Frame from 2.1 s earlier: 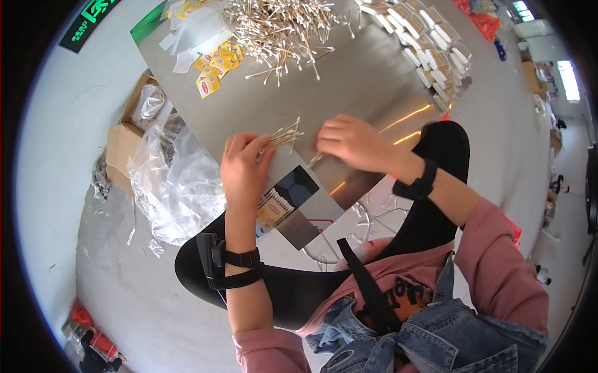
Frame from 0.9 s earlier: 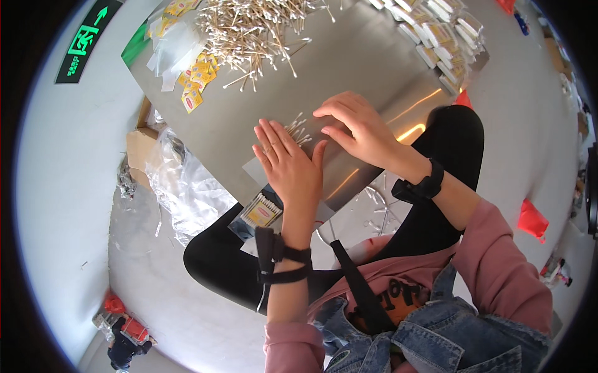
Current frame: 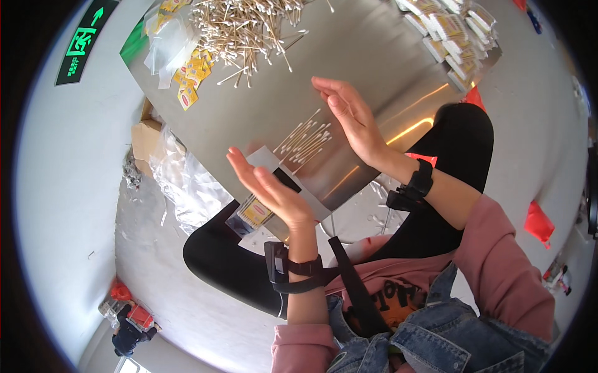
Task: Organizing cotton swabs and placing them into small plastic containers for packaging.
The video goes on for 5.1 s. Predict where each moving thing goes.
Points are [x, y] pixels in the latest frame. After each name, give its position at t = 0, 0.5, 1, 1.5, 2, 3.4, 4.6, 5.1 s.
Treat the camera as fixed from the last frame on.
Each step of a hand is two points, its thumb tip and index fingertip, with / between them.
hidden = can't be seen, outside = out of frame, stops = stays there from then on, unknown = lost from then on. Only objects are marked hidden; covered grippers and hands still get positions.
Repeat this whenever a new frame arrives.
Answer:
bunch of wooden cotton swabs: [303, 143] [300, 144] [296, 130] [309, 139] [308, 144] [314, 147] stops
right hand: [328, 99]/[316, 84] [312, 119]/[296, 100] [346, 88]/[322, 78] [330, 94]/[313, 85] [322, 107]/[299, 92] [352, 131]/[349, 130] [347, 141]/[342, 144] [341, 137]/[337, 138]

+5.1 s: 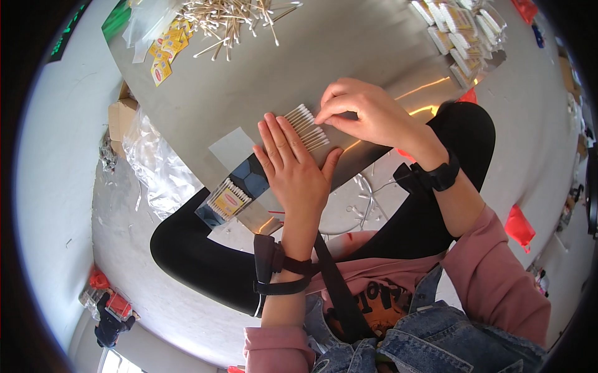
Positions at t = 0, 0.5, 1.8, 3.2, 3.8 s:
bunch of wooden cotton swabs: [301, 132] [301, 132] [301, 132] [284, 150] [281, 150]
single cotton swab: hidden hidden [291, 113] [298, 75] [298, 75]
right hand: [329, 121]/[324, 123] [326, 118]/[321, 119] [315, 107]/[312, 108] [281, 120]/[258, 92] [280, 118]/[255, 93]

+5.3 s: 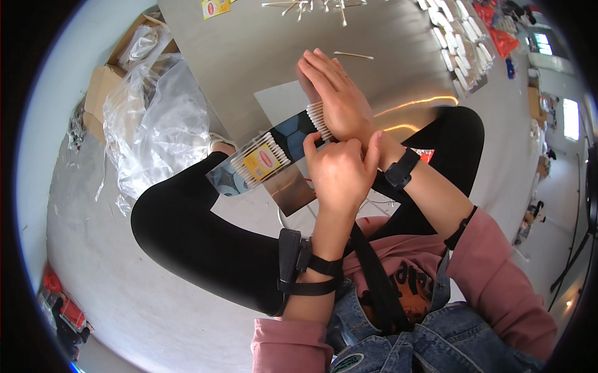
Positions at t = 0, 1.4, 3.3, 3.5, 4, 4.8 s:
single cotton swab: [354, 55] [354, 55] [354, 55] [352, 56] [352, 150] hidden
left hand: [378, 133]/[357, 161] [396, 166]/[385, 166] [357, 179]/[338, 132] [357, 175]/[336, 128] [326, 153]/[291, 122] [285, 128]/[256, 102]

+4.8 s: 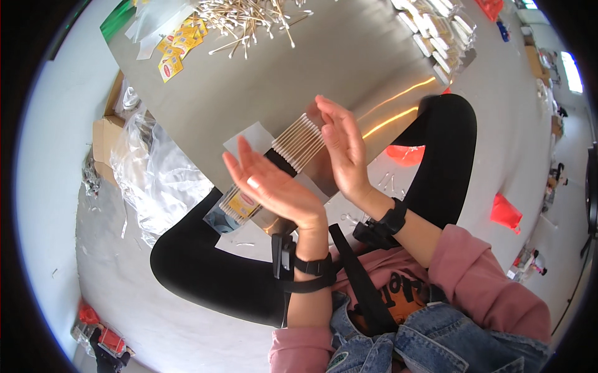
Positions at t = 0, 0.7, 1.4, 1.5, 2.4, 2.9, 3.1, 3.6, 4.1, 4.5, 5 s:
bunch of wooden cotton swabs: [299, 144] [287, 141] [298, 143] [299, 143] [294, 150] [292, 149] [293, 149] [284, 156] [266, 172] [265, 174] [259, 181]
clear swab packet with yellow label: [237, 205] [237, 205] [237, 205] [237, 205] [237, 205] [237, 205] [237, 205] [237, 205] [251, 191] stops
left hand: [249, 175]/[226, 150] [276, 170]/[242, 145] [263, 163]/[246, 133] [258, 164]/[244, 134] [256, 183]/[254, 165] [264, 173]/[265, 158] [263, 173]/[264, 157] [192, 189]/[192, 183] [211, 173]/[228, 183] [213, 173]/[234, 181] [215, 170]/[235, 187]
right hand: [324, 127]/[322, 102] [316, 116]/[304, 92] [324, 112]/[302, 97] [319, 109]/[302, 92] [286, 116]/[273, 85] [284, 114]/[272, 85] [283, 114]/[271, 85] [277, 122]/[258, 93] [256, 137]/[238, 111] [255, 141]/[235, 116] [248, 147]/[227, 124]

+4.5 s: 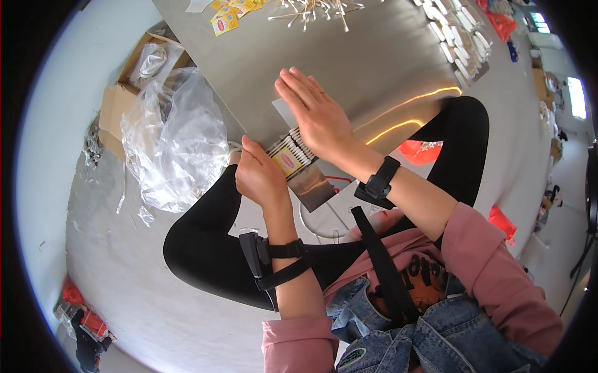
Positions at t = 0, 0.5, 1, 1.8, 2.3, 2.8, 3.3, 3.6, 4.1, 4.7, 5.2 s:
bunch of wooden cotton swabs: [304, 142] [298, 148] [294, 149] [288, 154] [290, 156] [287, 153] [289, 156] [289, 158] [287, 160] [284, 163] [275, 165]
clear swab packet with yellow label: [285, 159] [287, 159] [288, 158] [281, 160] [283, 163] [280, 158] [282, 162] [284, 162] [280, 164] [278, 168] [271, 169]
left hand: [246, 137]/[263, 151] [249, 134]/[263, 157] [250, 134]/[261, 154] [274, 160]/[256, 138] [288, 184]/[272, 141] [284, 170]/[263, 142] [290, 183]/[269, 143] [289, 181]/[271, 143] [291, 180]/[272, 144] [292, 176]/[274, 144] [249, 173]/[243, 170]
right hand: [296, 110]/[281, 82] [288, 115]/[272, 88] [283, 121]/[265, 97] [320, 100]/[300, 81] [295, 132]/[284, 102] [311, 151]/[307, 140] [309, 116]/[290, 105] [306, 120]/[283, 106] [296, 128]/[274, 112] [290, 136]/[269, 115] [352, 89]/[336, 74]

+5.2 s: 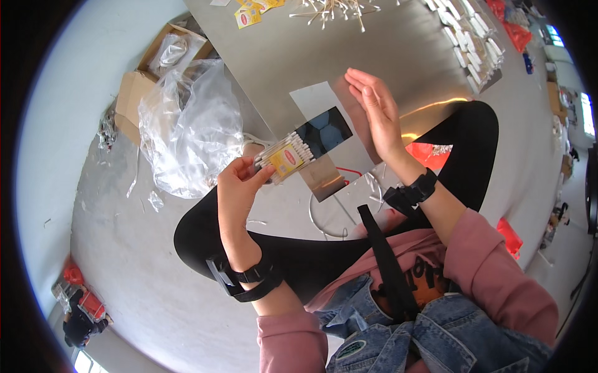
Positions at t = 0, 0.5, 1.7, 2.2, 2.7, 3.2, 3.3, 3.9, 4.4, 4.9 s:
left hand: [263, 160]/[258, 158] [245, 167]/[259, 165] [247, 161]/[261, 162] [252, 156]/[262, 158] [263, 159]/[258, 156] [257, 157]/[257, 158] [257, 159]/[257, 158] [251, 165]/[253, 161] [248, 161]/[249, 157] [255, 158]/[255, 153]
right hand: [367, 85]/[352, 70] [316, 124]/[299, 108] [305, 131]/[295, 110] [296, 140]/[290, 113] [284, 149]/[275, 122] [282, 151]/[272, 123] [282, 151]/[272, 123] [282, 151]/[273, 123] [292, 143]/[283, 115] [336, 123]/[329, 96]

